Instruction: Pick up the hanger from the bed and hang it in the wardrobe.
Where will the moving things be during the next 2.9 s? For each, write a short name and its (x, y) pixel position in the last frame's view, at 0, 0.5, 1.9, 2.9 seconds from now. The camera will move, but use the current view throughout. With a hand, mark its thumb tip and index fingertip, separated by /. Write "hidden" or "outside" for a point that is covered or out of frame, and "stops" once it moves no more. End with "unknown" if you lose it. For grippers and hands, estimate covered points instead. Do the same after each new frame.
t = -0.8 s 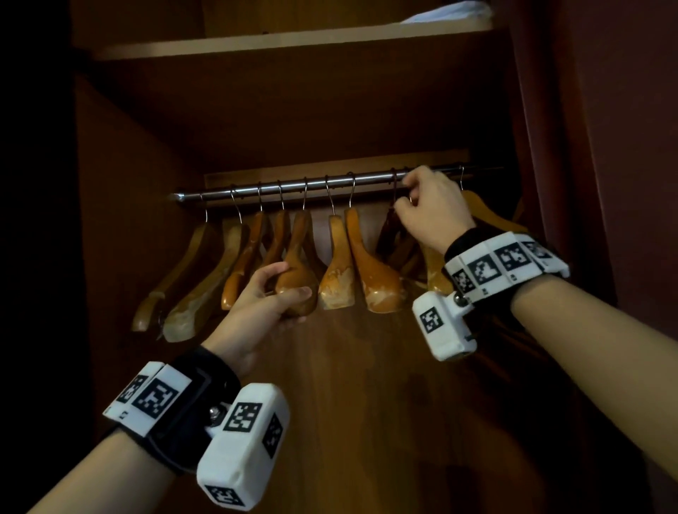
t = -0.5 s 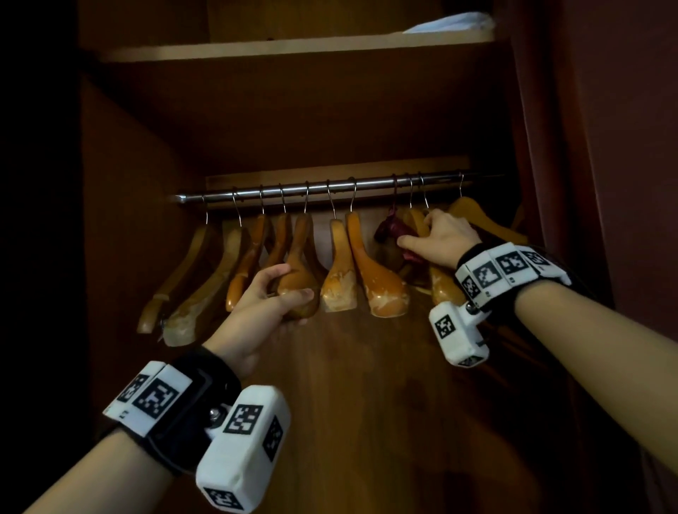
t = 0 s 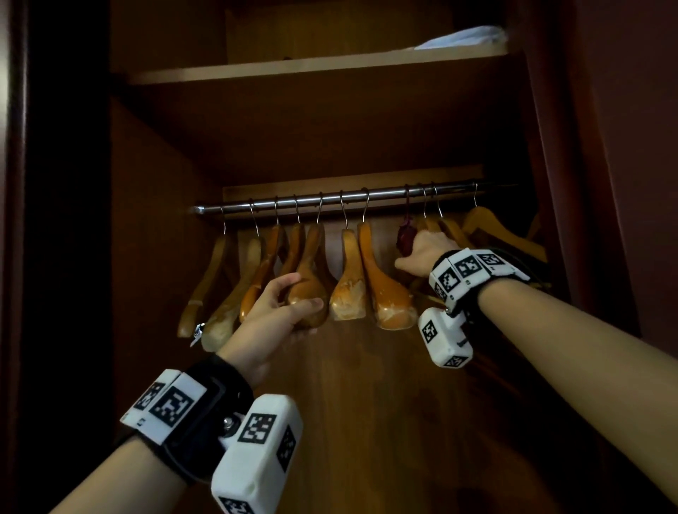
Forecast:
dark red padded hanger: (407, 237) (394, 241) (393, 248) (393, 248)
orange-brown wooden hanger: (454, 231) (454, 231) (459, 246) (436, 244)
left hand: (322, 297)/(305, 269) (320, 299)/(304, 272) (322, 303)/(305, 274) (307, 306)/(288, 271)
right hand: (396, 260)/(416, 264) (383, 244)/(402, 250) (471, 275)/(477, 265) (441, 255)/(448, 240)

